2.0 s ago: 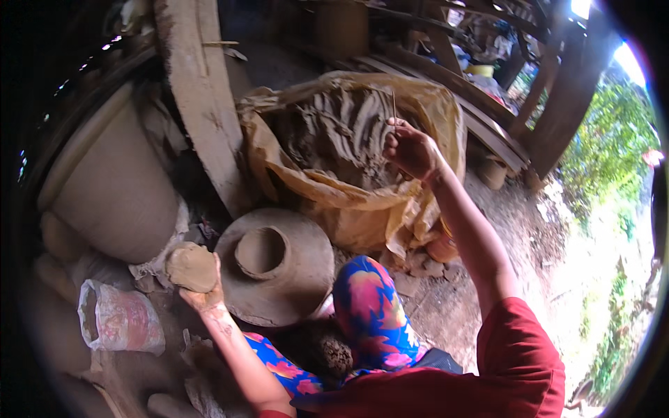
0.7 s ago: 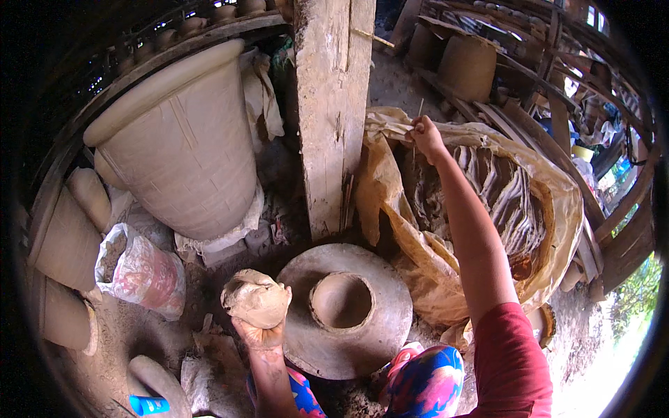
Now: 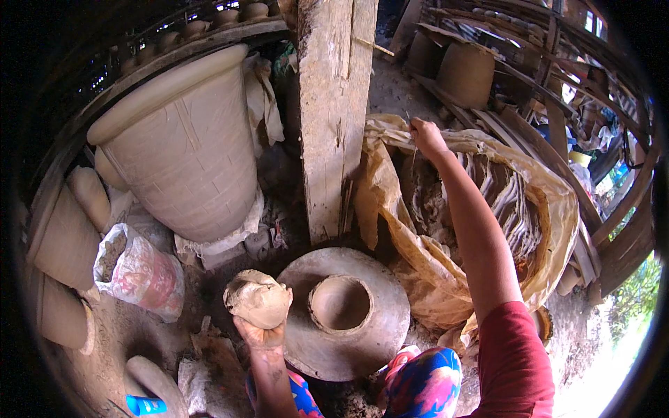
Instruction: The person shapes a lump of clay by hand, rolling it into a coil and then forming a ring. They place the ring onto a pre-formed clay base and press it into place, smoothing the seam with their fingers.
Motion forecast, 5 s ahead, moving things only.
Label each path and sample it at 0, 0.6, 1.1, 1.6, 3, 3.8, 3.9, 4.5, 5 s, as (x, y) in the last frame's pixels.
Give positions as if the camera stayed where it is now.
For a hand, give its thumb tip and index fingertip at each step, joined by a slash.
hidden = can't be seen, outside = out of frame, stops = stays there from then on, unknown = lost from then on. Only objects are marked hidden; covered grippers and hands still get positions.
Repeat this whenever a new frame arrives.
lump of clay: (258, 299) (257, 299) (242, 302) (230, 295) (293, 326) (284, 316) (285, 316) (323, 323) (332, 320)
left hand: (231, 303)/(247, 281) (233, 300)/(251, 283) (220, 301)/(236, 281) (206, 299)/(216, 276) (241, 315)/(264, 279) (241, 308)/(253, 290) (242, 316)/(251, 295) (248, 313)/(284, 278) (272, 311)/(287, 290)
right hand: (411, 131)/(411, 127) (417, 128)/(409, 113) (556, 219)/(554, 196) (600, 296)/(601, 297) (284, 351)/(288, 279) (279, 352)/(300, 283) (277, 351)/(300, 299) (296, 343)/(309, 288) (299, 318)/(318, 288)

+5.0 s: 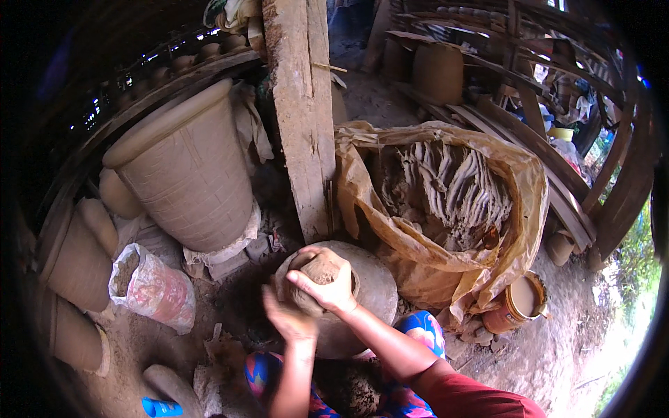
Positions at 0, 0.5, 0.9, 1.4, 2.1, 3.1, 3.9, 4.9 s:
lump of clay: (313, 282) (295, 295) (307, 294) (314, 302) (306, 291) (333, 275) (301, 305) (323, 300)
left hand: (267, 286)/(279, 270) (261, 289)/(267, 277) (252, 293)/(278, 263) (257, 291)/(265, 276) (273, 285)/(279, 286) (280, 288)/(284, 272) (260, 295)/(279, 279) (226, 309)/(241, 269)
right hand: (284, 280)/(300, 258) (286, 287)/(298, 275) (304, 268)/(308, 273) (318, 272)/(301, 277) (283, 309)/(308, 281) (304, 267)/(315, 254) (302, 274)/(311, 289) (337, 275)/(321, 273)

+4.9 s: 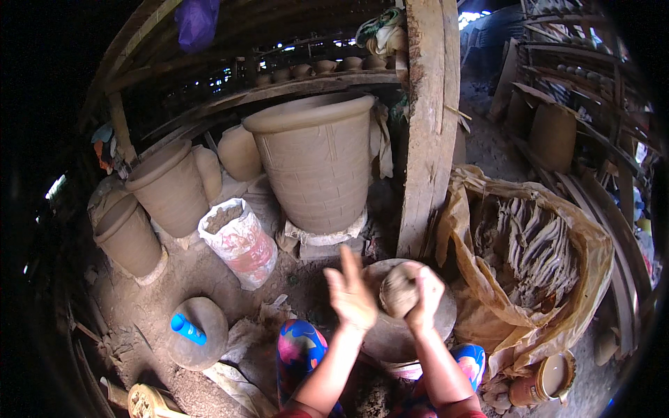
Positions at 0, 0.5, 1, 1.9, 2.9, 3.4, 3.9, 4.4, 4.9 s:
lump of clay: (400, 289) (380, 298) (348, 307) (359, 308) (425, 283) (404, 299) (382, 301) (359, 300) (385, 302)
left hand: (323, 265)/(346, 246) (333, 286)/(343, 252) (294, 293)/(317, 260) (308, 304)/(306, 265) (263, 287)/(269, 266) (300, 275)/(320, 256) (323, 291)/(332, 255) (306, 297)/(329, 258) (291, 295)/(301, 270)
right hand: (420, 273)/(408, 269) (416, 290)/(384, 271) (382, 289)/(362, 281) (385, 291)/(357, 299) (463, 275)/(431, 269) (446, 276)/(411, 273) (414, 299)/(379, 284) (385, 302)/(372, 281) (405, 279)/(382, 279)

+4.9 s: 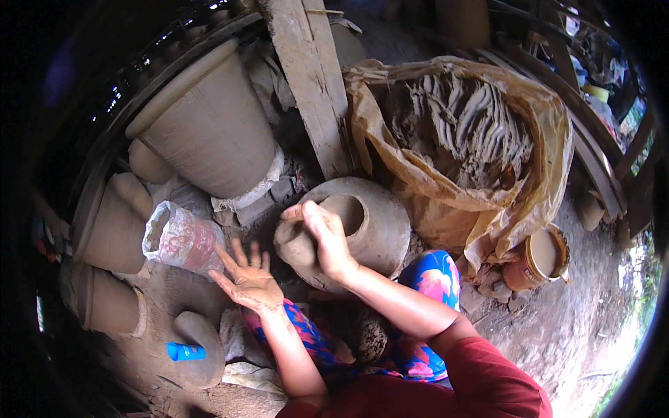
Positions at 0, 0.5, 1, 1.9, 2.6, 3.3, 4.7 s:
lump of clay: (298, 246) (283, 278) (266, 271) (270, 276) (274, 281) (265, 290) (270, 275)
left hand: (212, 279)/(217, 246) (253, 305)/(225, 260) (217, 283)/(227, 237) (256, 311)/(223, 274) (225, 288)/(225, 253) (244, 314)/(211, 279) (225, 288)/(227, 244)
right hand: (305, 211)/(286, 220) (259, 271)/(266, 262) (262, 320)/(252, 252) (256, 305)/(261, 269) (264, 314)/(258, 270) (263, 322)/(248, 271) (254, 320)/(247, 237)

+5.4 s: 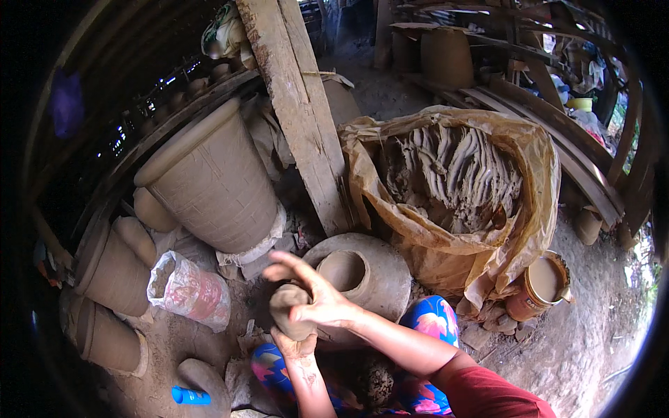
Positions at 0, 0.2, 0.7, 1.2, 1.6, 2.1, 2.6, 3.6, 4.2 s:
lump of clay: (292, 310) (302, 307) (303, 308) (312, 301) (322, 303) (343, 293) (346, 296) (319, 301) (315, 314)
left hand: (271, 313)/(283, 294) (260, 310)/(280, 289) (275, 310)/(288, 293) (287, 307)/(297, 296) (276, 305)/(284, 287) (337, 308)/(329, 297) (342, 319)/(333, 303) (314, 330)/(315, 312) (313, 344)/(308, 317)
right hand: (281, 319)/(271, 264) (284, 300)/(286, 295) (284, 327)/(279, 288) (304, 333)/(299, 280) (317, 289)/(323, 261) (350, 264)/(339, 258) (348, 280)/(342, 256) (343, 317)/(307, 278) (333, 328)/(299, 293)

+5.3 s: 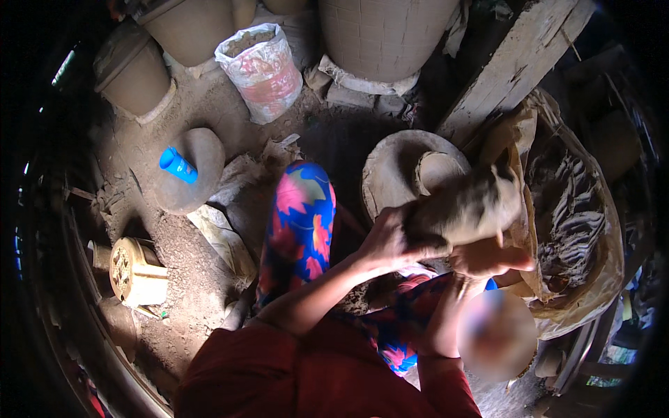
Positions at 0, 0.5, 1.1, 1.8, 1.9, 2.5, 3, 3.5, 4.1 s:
lump of clay: (463, 208) (462, 205) (465, 206) (449, 215) (456, 225) (468, 222) (454, 207) (468, 207) (482, 176)
left hand: (446, 251)/(431, 213) (446, 244)/(426, 204) (449, 245)/(432, 214) (429, 233)/(432, 239) (432, 229)/(437, 245) (452, 247)/(443, 235) (443, 232)/(426, 231) (466, 243)/(444, 213) (459, 228)/(437, 200)
right hand: (532, 267)/(489, 175) (501, 239)/(474, 183) (516, 246)/(480, 178) (517, 259)/(469, 182) (510, 253)/(468, 201) (522, 245)/(474, 189) (529, 231)/(481, 172) (513, 209)/(488, 182) (508, 199)/(517, 173)

